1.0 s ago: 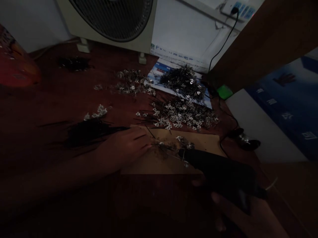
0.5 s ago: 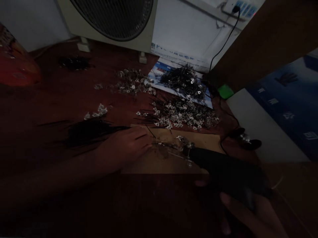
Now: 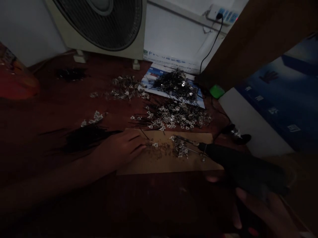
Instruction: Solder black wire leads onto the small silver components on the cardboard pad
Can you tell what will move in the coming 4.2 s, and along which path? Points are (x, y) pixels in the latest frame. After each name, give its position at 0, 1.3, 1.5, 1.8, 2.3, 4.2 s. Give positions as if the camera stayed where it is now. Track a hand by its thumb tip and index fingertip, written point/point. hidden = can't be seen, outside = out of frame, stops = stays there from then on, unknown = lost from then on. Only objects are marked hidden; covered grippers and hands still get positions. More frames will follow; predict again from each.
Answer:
black soldering gun: (247, 171) (255, 172) (253, 171) (250, 173) (241, 174) (213, 171)
left hand: (145, 145)/(145, 144) (156, 139)/(156, 140) (156, 140)/(157, 140) (144, 137)/(145, 139) (144, 134)/(145, 135) (143, 139)/(142, 138)
right hand: (233, 184)/(217, 177) (242, 179)/(222, 177) (240, 180)/(220, 177) (236, 184)/(216, 177) (227, 186)/(211, 181) (197, 180)/(196, 183)

